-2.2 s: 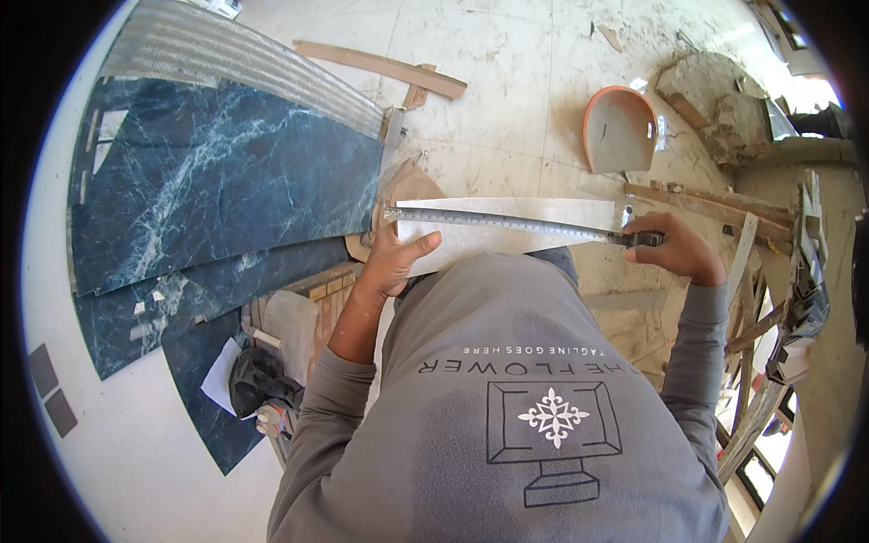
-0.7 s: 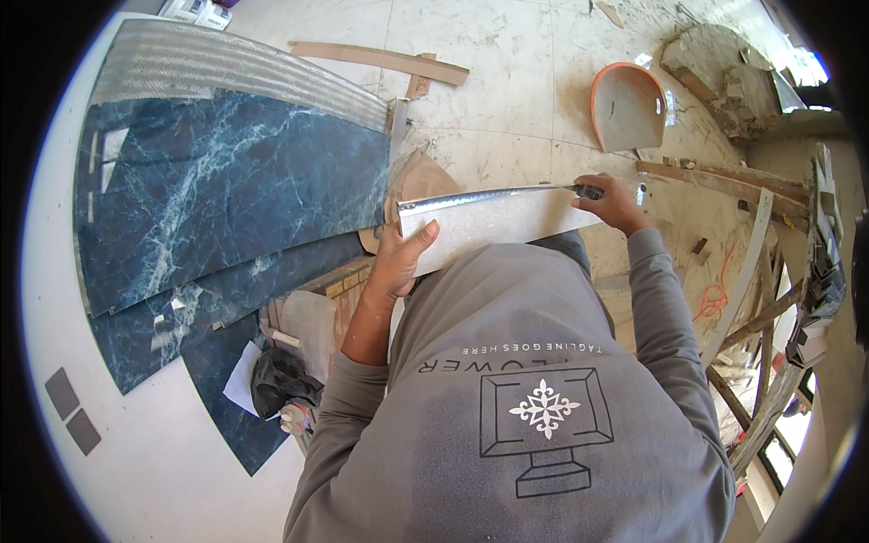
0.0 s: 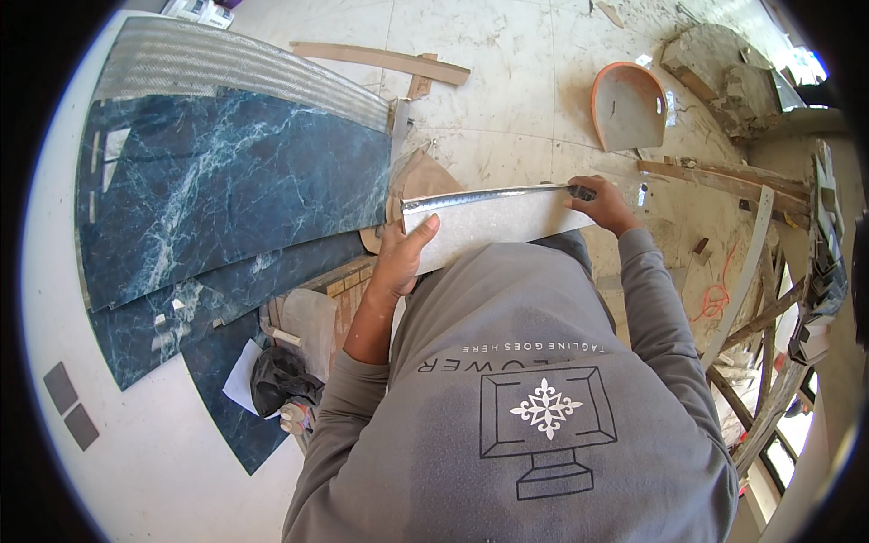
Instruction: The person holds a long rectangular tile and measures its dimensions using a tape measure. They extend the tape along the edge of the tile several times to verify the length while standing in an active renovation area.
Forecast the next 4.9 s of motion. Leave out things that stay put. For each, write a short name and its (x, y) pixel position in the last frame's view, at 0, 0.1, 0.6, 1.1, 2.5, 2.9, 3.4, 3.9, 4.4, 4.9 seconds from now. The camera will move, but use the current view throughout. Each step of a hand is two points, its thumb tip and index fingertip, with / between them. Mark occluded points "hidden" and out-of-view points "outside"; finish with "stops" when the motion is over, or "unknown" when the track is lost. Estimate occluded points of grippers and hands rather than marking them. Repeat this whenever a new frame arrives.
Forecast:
tape measure with black case: (581, 193) (580, 193) (578, 198) (576, 201) (573, 202) (574, 202) (575, 206) stops
right hand: (571, 205)/(574, 185) (570, 206)/(574, 186) (567, 210)/(571, 191) (566, 213)/(569, 194) (563, 214)/(566, 194) (563, 216)/(567, 196) (565, 219)/(568, 199) stops

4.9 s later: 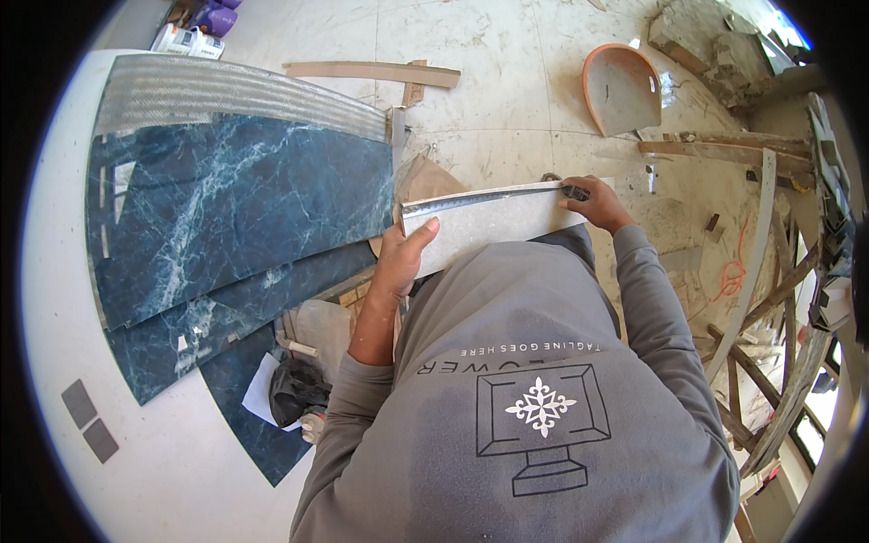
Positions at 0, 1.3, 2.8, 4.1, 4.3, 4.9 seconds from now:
long rectangular beige tile: (496, 220) (456, 149) (471, 290) (508, 511) (508, 519) (480, 527)
tape measure with black case: (576, 193) (599, 262) (623, 207) (412, 491) (400, 507) (395, 524)
left hand: (433, 223)/(439, 212) (384, 167)/(406, 160) (429, 326)/(437, 315) (530, 523)/(532, 516) (530, 531)/(534, 524) (497, 539)/(500, 532)
right hand: (565, 206)/(567, 186) (586, 274)/(588, 258) (617, 227)/(607, 205) (421, 495)/(414, 487) (407, 510)/(402, 504) (400, 528)/(395, 521)

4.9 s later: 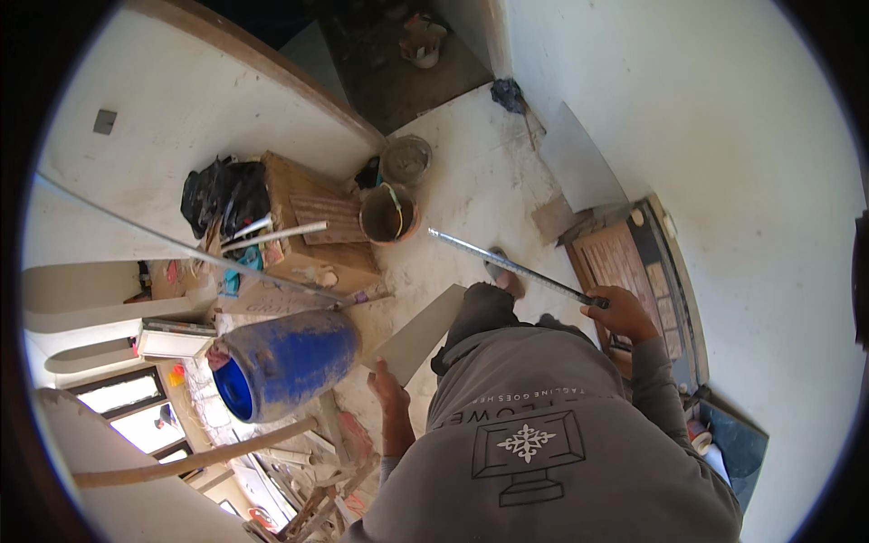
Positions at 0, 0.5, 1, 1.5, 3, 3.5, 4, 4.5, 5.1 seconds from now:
long rectangular beige tile: (418, 335) (409, 209) (409, 122) (389, 86) (372, 48) (378, 56) (364, 73) (353, 87) (360, 75)
tape measure with black case: (597, 301) (560, 153) (528, 57) (484, 34) (446, 24) (459, 29) (432, 13) (355, 22) (330, 55)
left hand: (379, 358)/(382, 356) (371, 240)/(376, 240) (379, 144)/(386, 148) (368, 100)/(372, 104) (362, 48)/(365, 58) (368, 57)/(372, 65) (360, 79)/(364, 87) (357, 102)/(360, 106) (374, 81)/(374, 90)
right hand: (586, 312)/(595, 296) (547, 154)/(555, 155) (515, 57)/(524, 62) (472, 36)/(482, 40) (443, 23)/(452, 26) (454, 29)/(461, 32) (431, 15)/(434, 20) (363, 19)/(359, 29) (339, 52)/(333, 63)

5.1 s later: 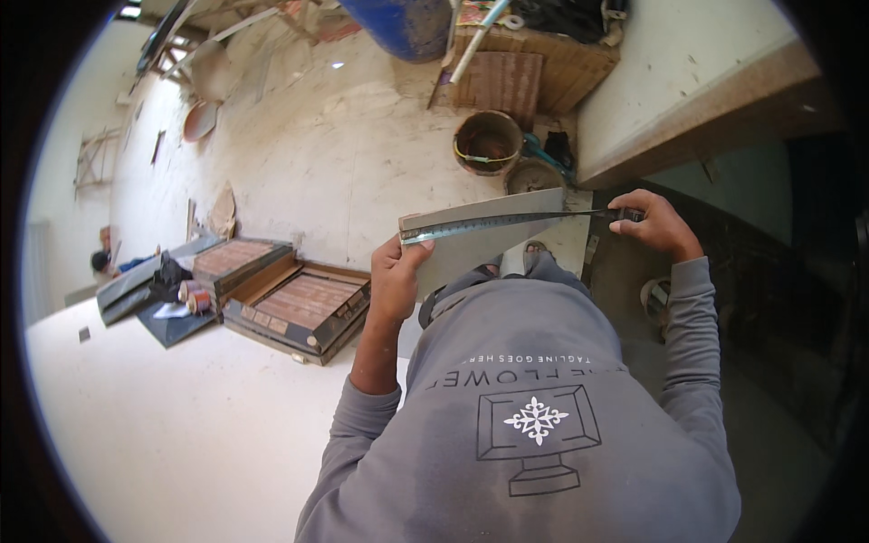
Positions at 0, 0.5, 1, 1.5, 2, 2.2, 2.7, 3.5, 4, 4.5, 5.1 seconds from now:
long rectangular beige tile: (482, 231) (423, 240) (296, 234) (238, 220) (197, 189) (190, 191) (197, 191) (225, 184) (238, 162) (250, 142) (252, 144)
tape measure with black case: (629, 214) (538, 171) (389, 144) (303, 136) (250, 128) (242, 126) (251, 128) (259, 125) (279, 110) (303, 94) (303, 97)
left hand: (425, 243)/(434, 234) (374, 269)/(379, 255) (275, 266)/(280, 255) (226, 250)/(230, 244) (182, 223)/(189, 220) (176, 222)/(183, 216) (181, 222)/(189, 216) (187, 212)/(197, 207) (194, 195)/(206, 190) (199, 176)/(212, 168) (200, 180)/(214, 173)
right hand: (617, 228)/(616, 209) (532, 187)/(526, 169) (388, 158)/(382, 147) (303, 148)/(301, 143) (250, 137)/(249, 134) (243, 134)/(241, 131) (250, 137)/(250, 132) (261, 130)/(258, 131) (278, 116)/(281, 114) (299, 101)/(304, 96) (299, 102)/(305, 97)

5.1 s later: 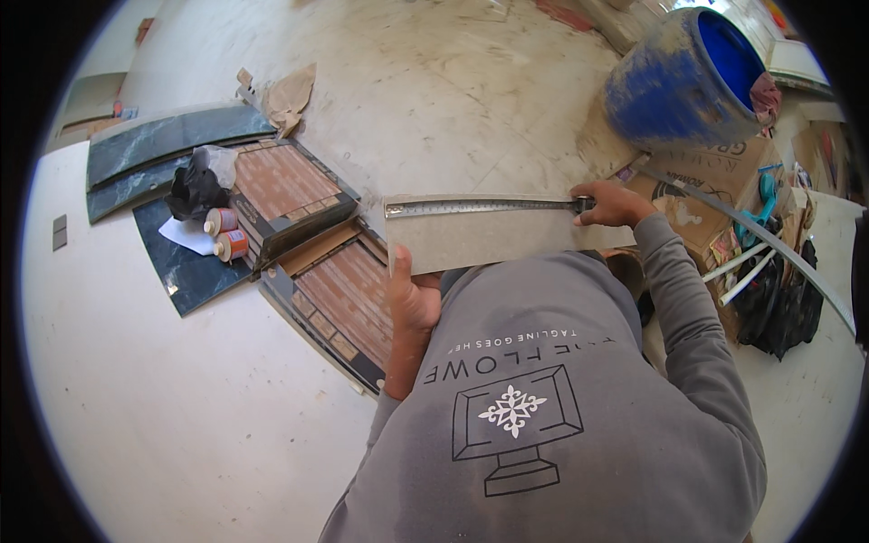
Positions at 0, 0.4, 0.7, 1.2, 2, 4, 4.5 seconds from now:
long rectangular beige tile: (500, 231) (499, 221) (501, 220) (502, 227) (456, 211) (642, 453) (640, 434)
tape measure with black case: (582, 205) (581, 197) (583, 195) (597, 194) (604, 303) (562, 484) (566, 460)
left hand: (397, 246)/(411, 221) (387, 242)/(408, 212) (380, 244)/(409, 208) (380, 253)/(406, 215) (348, 209)/(375, 186) (659, 457)/(650, 441) (650, 444)/(647, 425)
right hand: (582, 222)/(577, 195) (580, 216)/(575, 188) (581, 214)/(576, 186) (590, 215)/(580, 192) (592, 306)/(595, 302) (571, 486)/(564, 477) (572, 459)/(568, 456)

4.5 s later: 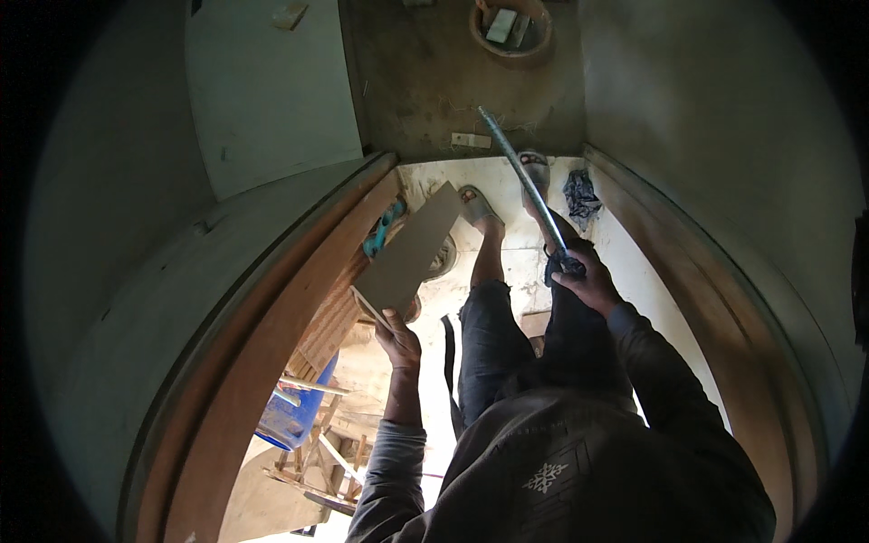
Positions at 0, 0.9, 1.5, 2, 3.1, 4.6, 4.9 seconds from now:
long rectangular beige tile: (409, 252) (394, 260) (398, 307) (412, 334) (351, 314) (430, 271) (408, 240)
tape measure with black case: (572, 267) (577, 267) (609, 250) (607, 232) (492, 64) outside outside
left hand: (385, 309)/(387, 294) (388, 296)/(392, 288) (377, 349)/(397, 335) (373, 400)/(389, 362) (349, 358)/(363, 339) (448, 309)/(452, 291) (415, 273)/(425, 265)
right hand: (557, 276)/(569, 250) (559, 272)/(571, 254) (593, 270)/(596, 233) (602, 261)/(595, 217) (492, 91)/(484, 67) (410, 6)/(389, 7) outside

